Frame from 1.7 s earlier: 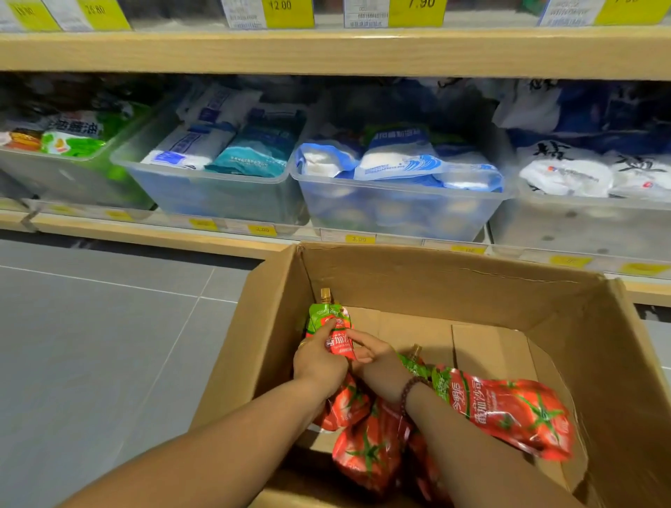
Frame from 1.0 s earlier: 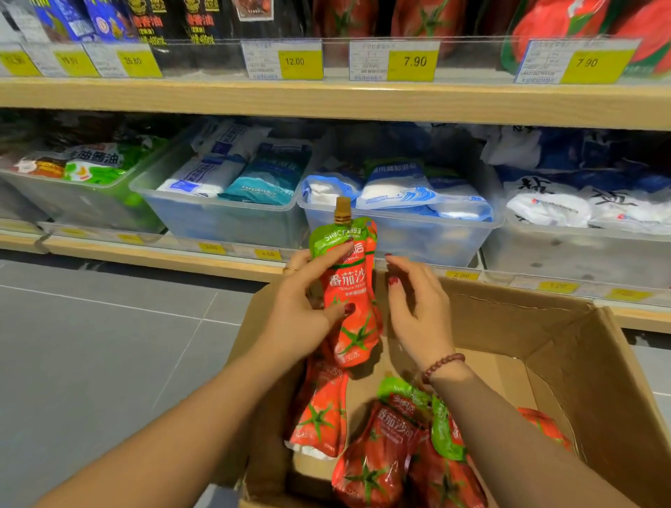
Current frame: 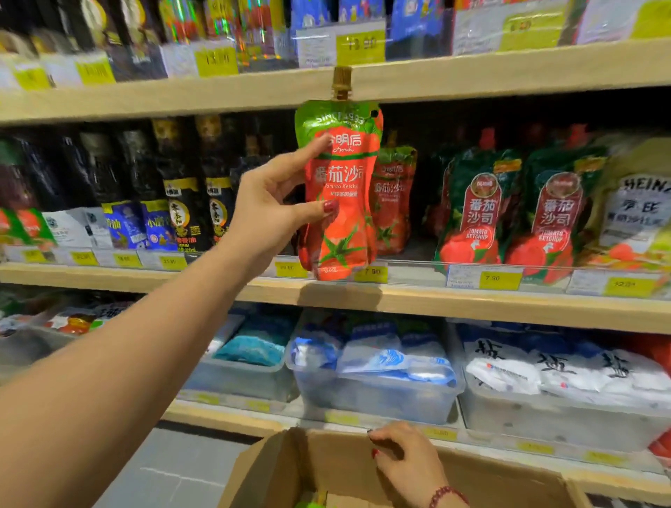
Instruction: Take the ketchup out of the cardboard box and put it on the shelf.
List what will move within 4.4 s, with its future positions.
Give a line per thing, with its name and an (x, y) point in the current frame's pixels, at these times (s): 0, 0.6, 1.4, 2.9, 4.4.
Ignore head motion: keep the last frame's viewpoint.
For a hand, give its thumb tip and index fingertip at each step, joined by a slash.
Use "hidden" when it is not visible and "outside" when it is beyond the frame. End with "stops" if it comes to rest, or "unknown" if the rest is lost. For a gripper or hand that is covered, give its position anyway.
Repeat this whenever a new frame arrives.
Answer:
red ketchup pouch with green top: (340, 189) (336, 191) (341, 202) (329, 197) (316, 197)
left hand: (335, 212)/(321, 141) (324, 205)/(338, 152) (335, 211)/(337, 187) (322, 237)/(340, 206) (318, 391)/(312, 359)
right hand: (368, 454)/(362, 434) (368, 249)/(374, 237) (367, 250)/(386, 273) (367, 251)/(386, 274) (340, 363)/(339, 352)

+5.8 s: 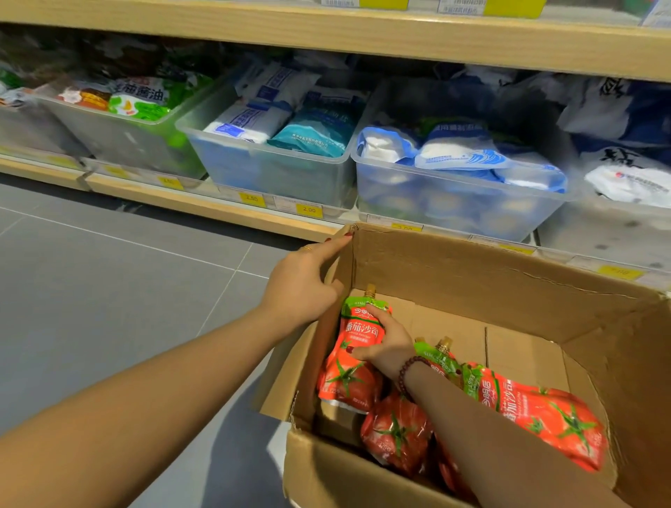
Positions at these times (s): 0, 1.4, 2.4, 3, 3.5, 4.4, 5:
red ketchup pouch with green top: (356, 354) hidden outside outside outside outside outside
left hand: (338, 278)/(347, 230) (598, 18)/outside outside outside outside outside outside
right hand: (347, 354)/(361, 305) outside outside outside outside outside outside

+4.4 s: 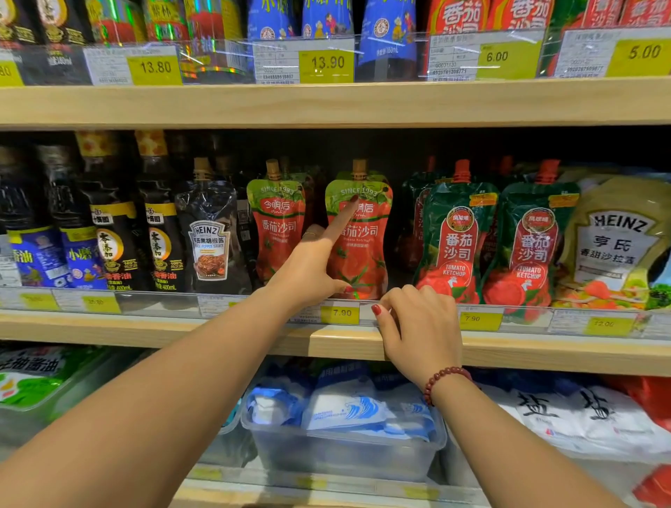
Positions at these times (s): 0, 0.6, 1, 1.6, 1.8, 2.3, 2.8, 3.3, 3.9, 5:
red ketchup pouch with green top: hidden hidden outside outside outside outside outside outside outside (236, 198)
left hand: (352, 281)/(347, 201) (330, 318)/(328, 264) (298, 436)/(300, 382) outside outside outside outside outside outside (301, 278)/(264, 187)
right hand: (379, 305)/(383, 313) (374, 307)/(379, 308) (368, 357)/(366, 325) outside outside outside outside outside outside/(280, 441) (273, 334)/(305, 208)

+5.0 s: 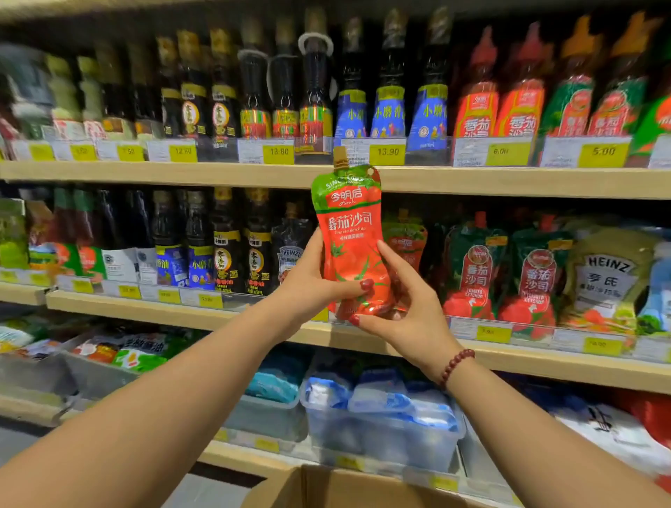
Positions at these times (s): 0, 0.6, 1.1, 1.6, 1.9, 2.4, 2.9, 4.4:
red ketchup pouch with green top: (352, 241) (343, 258) (350, 252) (358, 262) (346, 265) (336, 264) stops
left hand: (369, 285)/(346, 229) (350, 293)/(313, 230) (347, 279)/(325, 220) (351, 290)/(337, 234) (344, 292)/(333, 236) (335, 293)/(330, 232) (325, 291)/(340, 255) (449, 501)/(449, 465)
right hand: (352, 317)/(374, 244) (369, 317)/(371, 289) (379, 307)/(378, 313) (380, 309)/(379, 314) (380, 309)/(379, 313) (381, 308)/(379, 314) (380, 310)/(379, 315) outside/(516, 476)

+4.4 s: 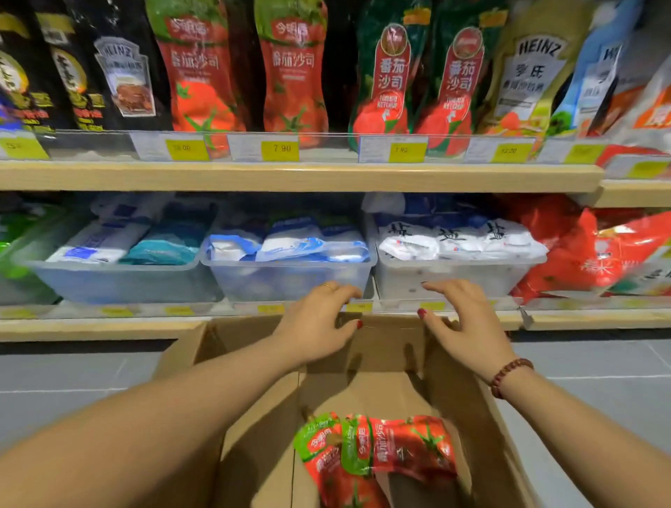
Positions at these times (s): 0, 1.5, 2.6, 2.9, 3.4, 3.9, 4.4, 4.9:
red ketchup pouch with green top: (398, 445) (401, 424) (378, 296) (377, 194) (283, 50) outside (286, 23) (292, 37)
left hand: (360, 318)/(361, 290) (377, 447)/(389, 397) (367, 298)/(368, 209) (378, 262)/(358, 155) (314, 161)/(272, 22) (287, 109)/outside (293, 112)/outside (292, 121)/(275, 17)
right hand: (423, 312)/(420, 287) (449, 382)/(463, 318) (372, 310)/(381, 291) (368, 223)/(374, 211) (312, 90)/(303, 105) (324, 132)/(324, 147) (327, 134)/(324, 144) (328, 136)/(326, 145)

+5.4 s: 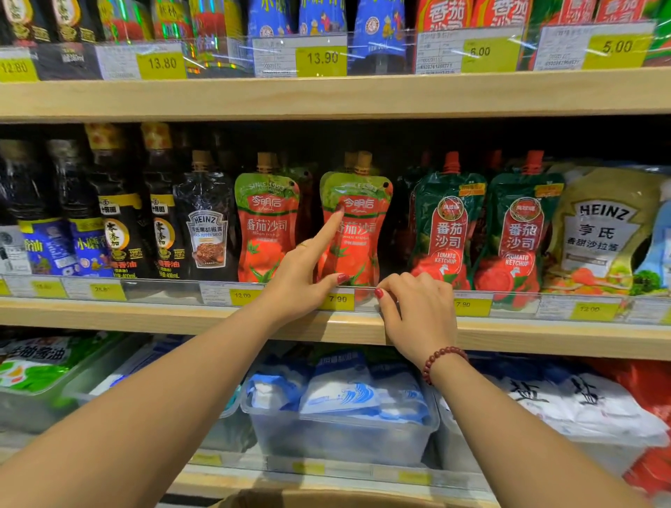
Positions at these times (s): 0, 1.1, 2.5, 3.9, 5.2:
red ketchup pouch with green top: (353, 230) (345, 228) (347, 228) hidden (351, 301)
left hand: (341, 274)/(339, 207) (336, 271)/(343, 206) (341, 266)/(342, 223) outside outside
right hand: (382, 288)/(379, 294) (382, 289)/(379, 296) (382, 288)/(378, 293) outside outside

